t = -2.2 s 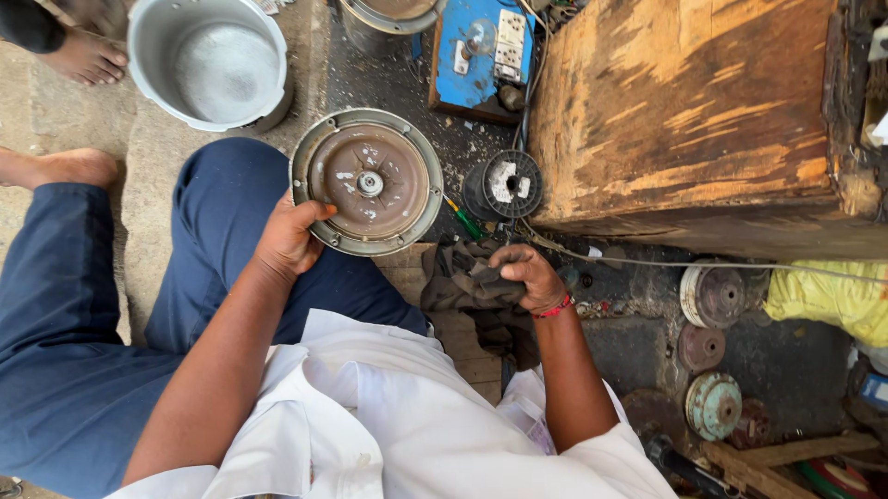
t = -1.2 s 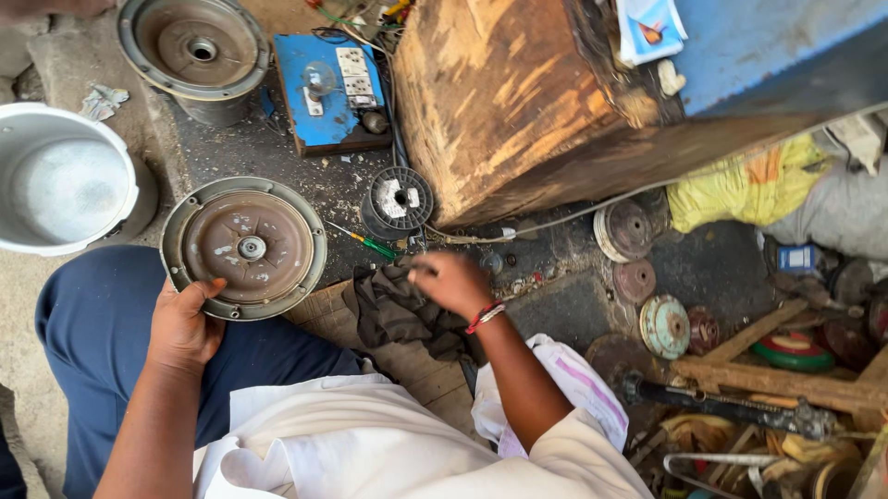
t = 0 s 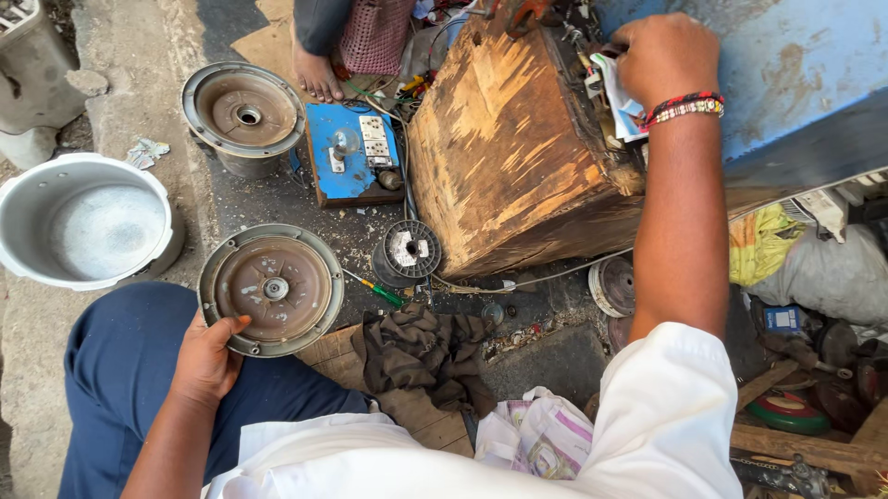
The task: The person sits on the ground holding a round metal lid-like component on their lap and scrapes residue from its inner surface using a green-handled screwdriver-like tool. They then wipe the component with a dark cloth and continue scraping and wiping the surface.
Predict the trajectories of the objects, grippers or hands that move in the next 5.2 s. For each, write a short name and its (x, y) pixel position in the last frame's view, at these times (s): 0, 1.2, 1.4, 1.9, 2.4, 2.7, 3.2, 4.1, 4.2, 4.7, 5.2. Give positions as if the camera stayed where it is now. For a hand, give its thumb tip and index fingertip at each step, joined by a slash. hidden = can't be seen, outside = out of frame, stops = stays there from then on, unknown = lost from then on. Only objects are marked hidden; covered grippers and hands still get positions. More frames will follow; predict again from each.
small piece of sandpaper: hidden (589, 93) (470, 193) (329, 289) (293, 291) (291, 294) (293, 292) (291, 293) (291, 296) (288, 284) (282, 281)
left hand: (245, 317)/(239, 283) (248, 318)/(244, 286) (251, 316)/(244, 279) (254, 314)/(248, 280) (265, 319)/(251, 273) (269, 323)/(255, 274) (270, 323)/(258, 270) (266, 322)/(255, 274) (267, 324)/(256, 275) (260, 323)/(247, 273) (262, 327)/(244, 277)
right hand: (625, 50)/(619, 41) (616, 88)/(608, 75) (493, 189)/(480, 173) (333, 305)/(329, 294) (294, 298)/(295, 290) (299, 302)/(288, 295) (301, 301)/(295, 294) (299, 308)/(287, 296) (296, 307)/(284, 296) (269, 284)/(266, 285) (262, 285)/(258, 284)

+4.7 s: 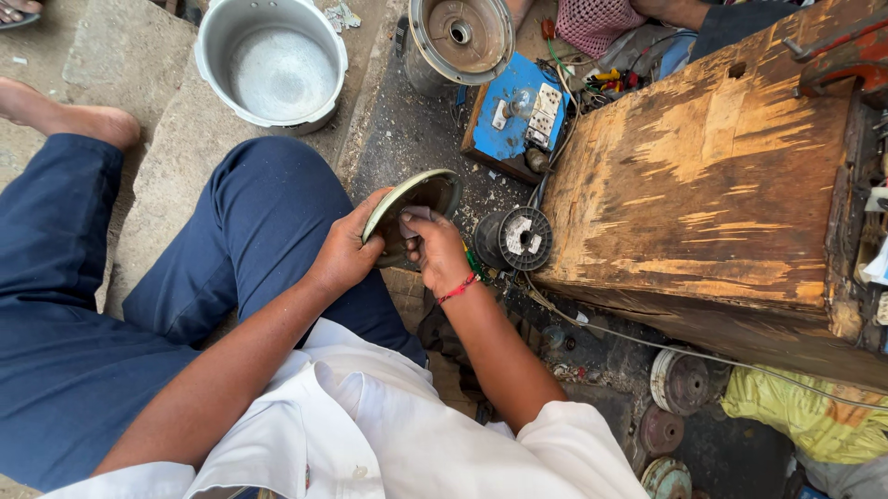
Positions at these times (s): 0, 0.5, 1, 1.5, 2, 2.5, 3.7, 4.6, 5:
round metal lid-like plate: (407, 215) (405, 209) (407, 199) (402, 220) (401, 215) (402, 195) (387, 191) (432, 231) (452, 269)
left hand: (377, 237)/(391, 188) (376, 241)/(386, 189) (402, 247)/(386, 176) (381, 230)/(386, 182) (374, 235)/(384, 183) (376, 239)/(384, 181) (360, 207)/(351, 162) (358, 253)/(368, 197) (370, 302)/(383, 230)
right hand: (400, 207)/(395, 205) (397, 206)/(392, 202) (393, 211)/(394, 203) (397, 228)/(394, 220) (394, 219)/(389, 210) (386, 193)/(381, 185) (435, 203)/(426, 197) (485, 227)/(470, 216) (485, 232)/(471, 218)

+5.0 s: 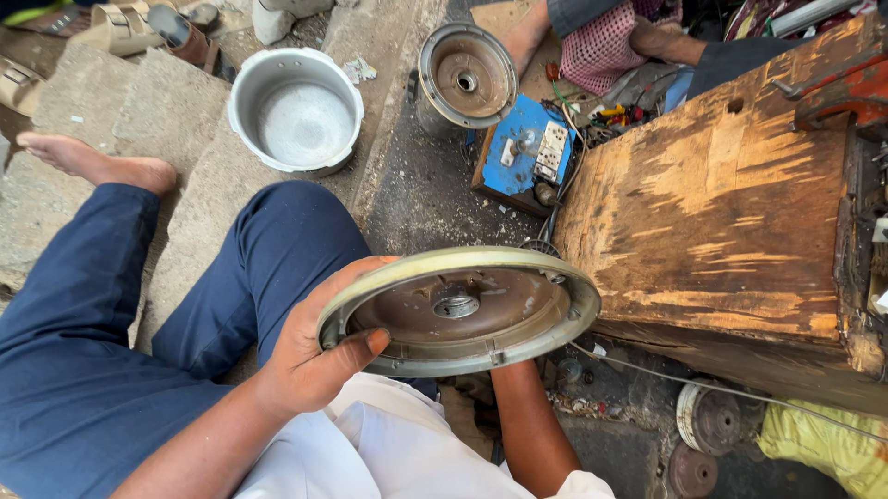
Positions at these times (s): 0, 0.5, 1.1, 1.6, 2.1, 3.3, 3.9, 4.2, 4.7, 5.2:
round metal lid-like plate: (457, 308) (422, 258) (363, 226) (341, 216) (311, 227) (316, 236) (335, 235) (366, 239) (405, 248) (423, 248)
small piece of sandpaper: hidden hidden hidden (416, 268) (415, 274) outside outside stops
left hand: (378, 341)/(390, 271) (369, 289)/(370, 227) (315, 246)/(317, 226) (291, 243)/(314, 227) (262, 263)/(279, 238) (275, 265)/(297, 235) (294, 261)/(306, 233) (321, 265)/(318, 232) (362, 274)/(365, 236) (379, 250)/(387, 241)
right hand: (494, 267)/(480, 254) (501, 262)/(492, 254) (459, 279)/(461, 268) (441, 293)/(445, 280) (403, 279)/(413, 244) outside outside (739, 252)/(753, 236) (482, 261)/(464, 237) (493, 263)/(487, 237)

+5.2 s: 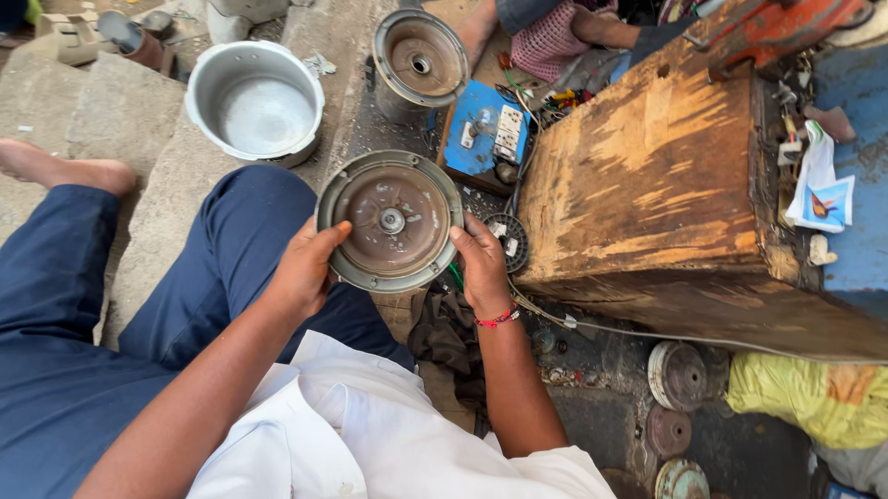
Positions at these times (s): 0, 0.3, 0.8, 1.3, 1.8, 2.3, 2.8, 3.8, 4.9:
round metal lid-like plate: (390, 220) (377, 221) (384, 223) (381, 222) (379, 223) (381, 225) (398, 241) (381, 220) (383, 221)
dark cloth rag: (448, 337) (448, 337) (447, 338) (473, 332) (465, 354) (471, 338) (468, 338) (452, 336) (466, 337)
left hand: (347, 223)/(355, 216) (330, 228)/(336, 208) (345, 226)/(353, 214) (344, 225)/(351, 214) (340, 228)/(348, 211) (342, 228)/(348, 215) (368, 235)/(377, 224) (345, 224)/(351, 217) (348, 225)/(352, 217)
right hand: (458, 230)/(452, 207) (474, 234)/(462, 215) (459, 295)/(465, 295) (404, 300)/(425, 297) (464, 308)/(470, 308) (506, 311)/(505, 308) (460, 278)/(467, 268) (440, 293)/(430, 282) (467, 291)/(476, 294)

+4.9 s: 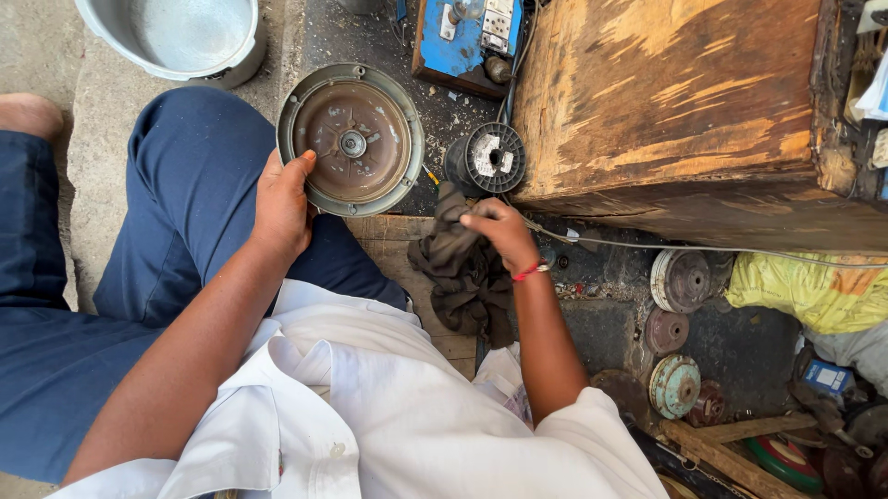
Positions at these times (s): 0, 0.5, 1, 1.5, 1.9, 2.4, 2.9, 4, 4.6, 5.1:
round metal lid-like plate: (351, 140) (351, 143) (356, 146) (362, 152) (364, 153) (365, 155) (369, 162) (365, 157) stops
dark cloth rag: (459, 263) (460, 258) (451, 258) (447, 256) (440, 254) (442, 264) (452, 269) (442, 264) (440, 267) (437, 269)
left hand: (310, 150)/(314, 139) (310, 152)/(315, 140) (316, 152)/(321, 138) (332, 154)/(332, 125) (336, 158)/(331, 123) (336, 159)/(331, 127) (343, 163)/(341, 134) (339, 163)/(335, 132) (336, 165)/(332, 134) (330, 161)/(323, 130)
right hand: (457, 212)/(467, 215) (497, 216)/(504, 226) (462, 199)/(462, 176) (423, 152)/(419, 146) (417, 142)/(423, 133) (411, 151)/(414, 142) (421, 175)/(416, 168) (412, 150)/(421, 130) (397, 160)/(399, 153) (385, 182)/(386, 175)

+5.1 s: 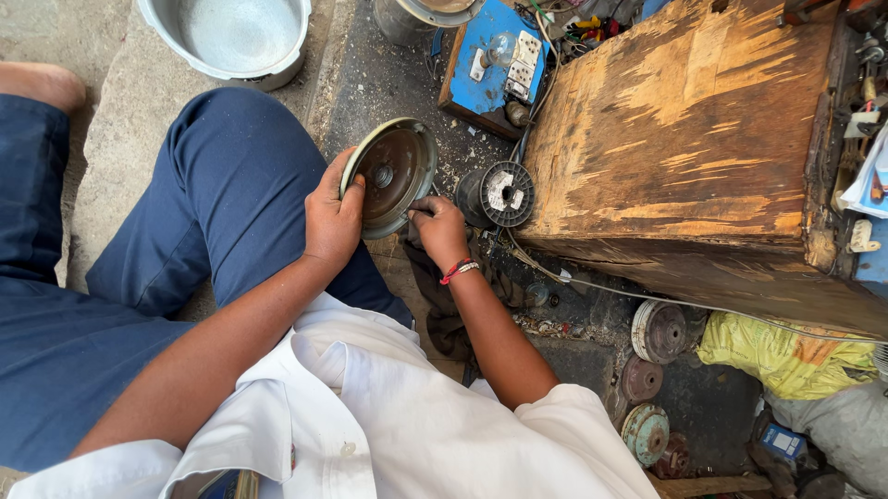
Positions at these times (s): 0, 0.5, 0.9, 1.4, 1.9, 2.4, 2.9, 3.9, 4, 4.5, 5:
round metal lid-like plate: (387, 177) (391, 180) (386, 179) (386, 171) (375, 160) (370, 147) (405, 155) (390, 144) (392, 148) (394, 154) (384, 153)
dark cloth rag: (441, 294) (449, 293) (441, 293) (444, 279) (448, 281) (457, 277) (464, 297) (460, 287) (456, 286) (446, 296) (439, 306)
left hand: (358, 178)/(355, 148) (356, 190)/(359, 149) (353, 188)/(354, 149) (347, 179)/(344, 135) (341, 169)/(338, 129) (326, 164)/(324, 138) (342, 175)/(339, 131) (349, 166)/(341, 122) (350, 172)/(342, 126) (357, 171)/(351, 128) (352, 170)/(342, 128)
right hand: (403, 204)/(405, 198) (433, 174)/(437, 169) (417, 191)/(422, 186) (428, 204)/(424, 199) (437, 208)/(429, 203) (479, 212)/(476, 202) (491, 207)/(487, 194) (457, 220)/(454, 209) (448, 218)/(444, 207) (425, 214)/(429, 201) (413, 212)/(413, 199)

